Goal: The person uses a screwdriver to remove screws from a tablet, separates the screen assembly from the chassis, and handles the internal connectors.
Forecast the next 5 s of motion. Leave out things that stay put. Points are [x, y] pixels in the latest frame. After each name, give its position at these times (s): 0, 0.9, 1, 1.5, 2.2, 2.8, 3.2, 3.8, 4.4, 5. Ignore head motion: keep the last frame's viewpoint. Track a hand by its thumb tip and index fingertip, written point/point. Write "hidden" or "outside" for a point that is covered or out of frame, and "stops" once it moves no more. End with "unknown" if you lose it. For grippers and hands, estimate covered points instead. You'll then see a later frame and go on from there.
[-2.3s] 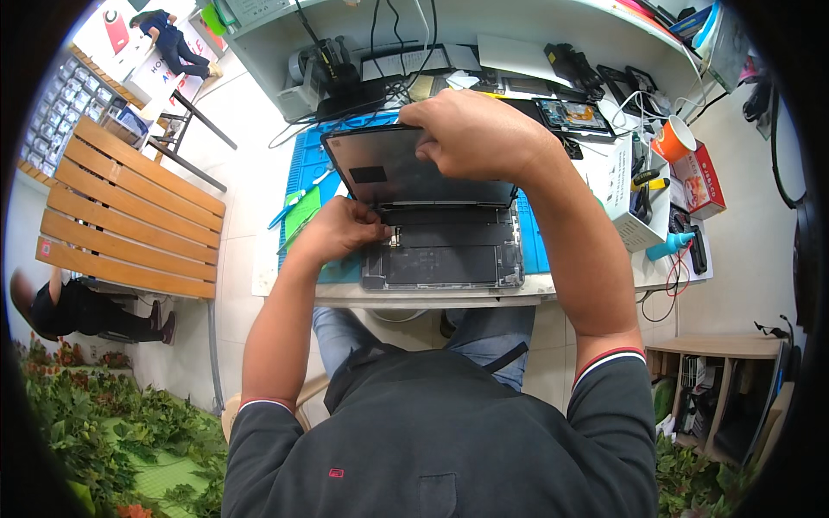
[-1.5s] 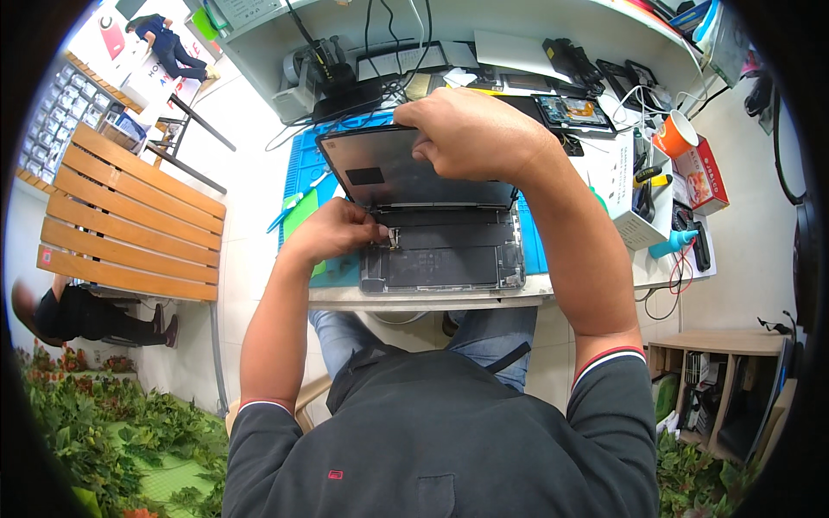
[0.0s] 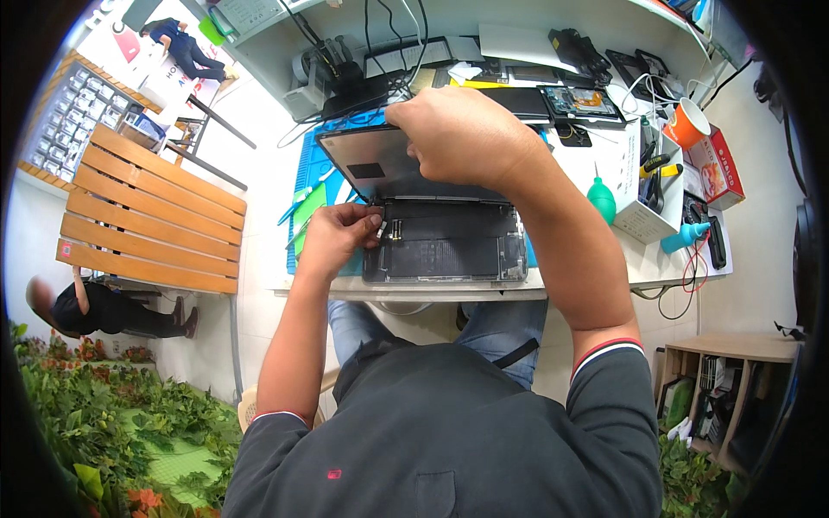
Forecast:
left hand: [382, 217]/[377, 219] [387, 220]/[371, 220] [386, 221]/[370, 220] [388, 224]/[368, 219] [386, 230]/[385, 222] [386, 243]/[393, 230] [383, 238]/[389, 226] [502, 280]/[514, 271] [508, 279]/[506, 268] [507, 280]/[502, 270]
right hand: [431, 150]/[418, 139] [426, 162]/[415, 150] [425, 162]/[414, 150] [426, 160]/[416, 148] [430, 153]/[413, 136] [422, 165]/[415, 143] [429, 150]/[412, 136] stops

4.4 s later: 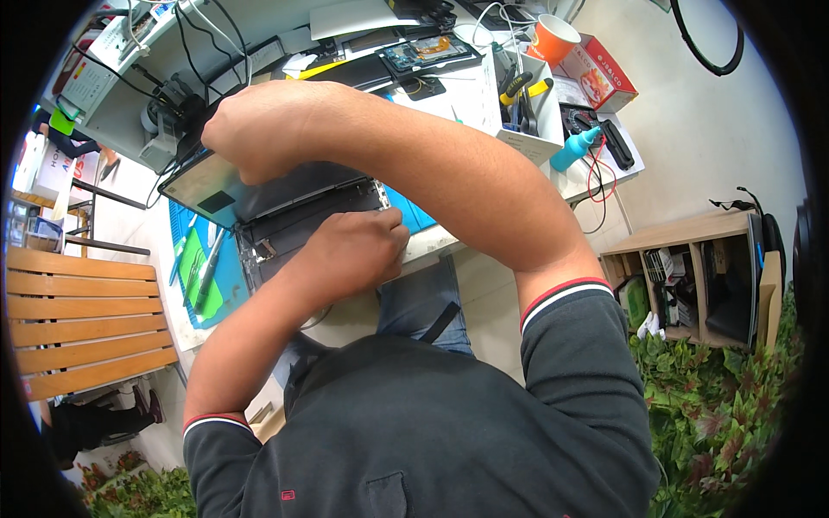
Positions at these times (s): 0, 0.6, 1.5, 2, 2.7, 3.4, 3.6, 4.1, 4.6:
left hand: [392, 256]/[386, 246] [394, 257]/[386, 249] [408, 272]/[400, 264] [396, 269]/[410, 245] [348, 277]/[351, 263] [257, 259]/[251, 247] [265, 250]/[264, 257] [258, 248]/[250, 260] [267, 248]/[260, 259]
right hand: [262, 162]/[254, 159] [263, 163]/[247, 156] [260, 164]/[250, 157] [264, 159]/[245, 147] [261, 152]/[257, 137] [262, 148]/[256, 135] [267, 144]/[253, 139] [256, 155]/[248, 142] [270, 156]/[254, 148]

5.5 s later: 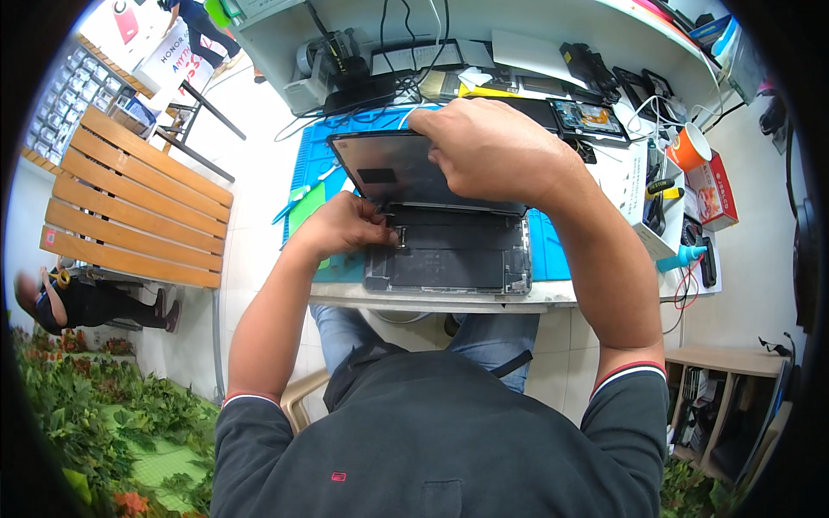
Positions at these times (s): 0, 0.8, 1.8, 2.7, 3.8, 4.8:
right hand: [459, 159]/[437, 142] [460, 161]/[438, 143] [443, 159]/[439, 145] [498, 152]/[488, 125] [514, 178]/[522, 153] [520, 178]/[526, 150]

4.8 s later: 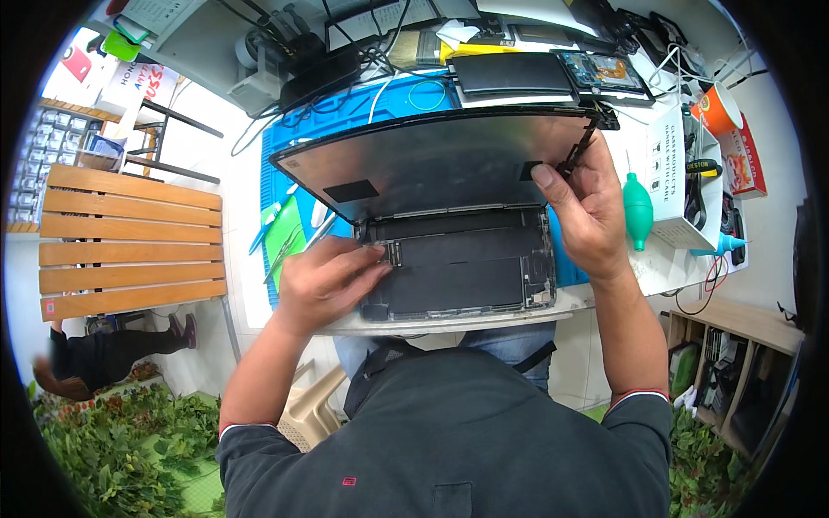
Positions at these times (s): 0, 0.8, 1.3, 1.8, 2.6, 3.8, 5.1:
tablet screen assembly with silver backing: [438, 166] [431, 171] [424, 180] [419, 145] [427, 136] [438, 146] [438, 146]
left hand: [380, 264]/[377, 251] [379, 249]/[364, 262] [376, 244]/[354, 258] [370, 237]/[359, 252] [380, 241]/[361, 254] stops
right hand: [536, 169]/[542, 130] [531, 184]/[540, 150] [523, 196]/[534, 157] [514, 142]/[519, 112] [501, 118]/[514, 95] [409, 317]/[413, 256] [392, 331]/[398, 260]

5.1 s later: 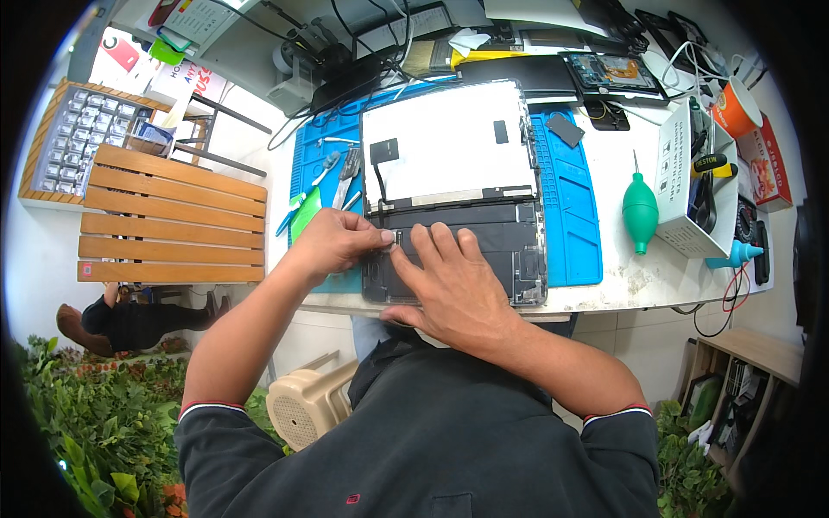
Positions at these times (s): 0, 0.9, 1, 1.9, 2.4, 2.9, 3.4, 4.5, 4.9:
right hand: [390, 314]/[401, 249] [392, 315]/[400, 250] [393, 314]/[400, 250] [392, 310]/[399, 247] [395, 312]/[401, 250] [397, 316]/[401, 253] [402, 309]/[412, 246] [410, 307]/[413, 236] [411, 304]/[405, 230]

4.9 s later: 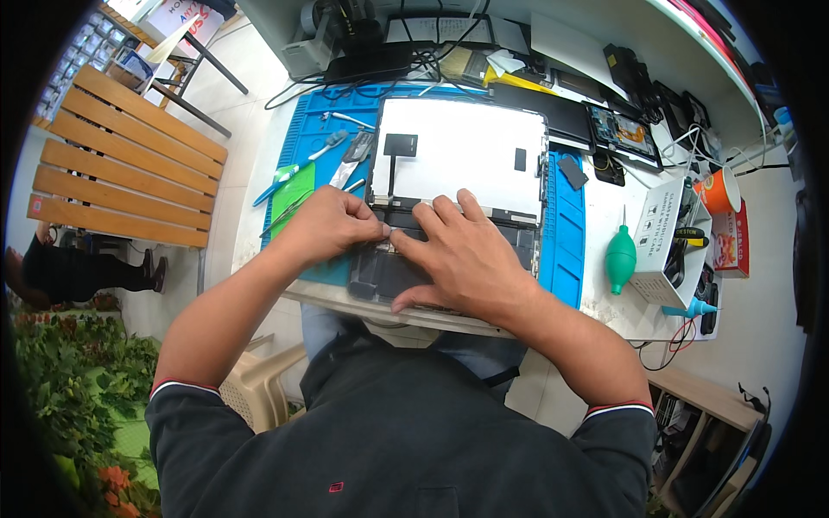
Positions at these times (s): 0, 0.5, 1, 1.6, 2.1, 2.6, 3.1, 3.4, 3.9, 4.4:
left hand: [384, 232]/[370, 236] [385, 239]/[369, 240] [385, 234]/[371, 239] [385, 235]/[372, 237] [385, 238]/[370, 239] [383, 227]/[372, 231] [384, 188]/[383, 193] [386, 184]/[381, 199] [383, 206]/[370, 226] [389, 229]/[371, 239]
right hand: [397, 306]/[403, 230] [412, 312]/[435, 255] [401, 307]/[407, 235] [401, 303]/[410, 233] [414, 309]/[424, 240] [406, 277]/[415, 241] [409, 198]/[411, 199] [401, 193]/[407, 216] [412, 243]/[395, 224] [442, 259]/[431, 240]

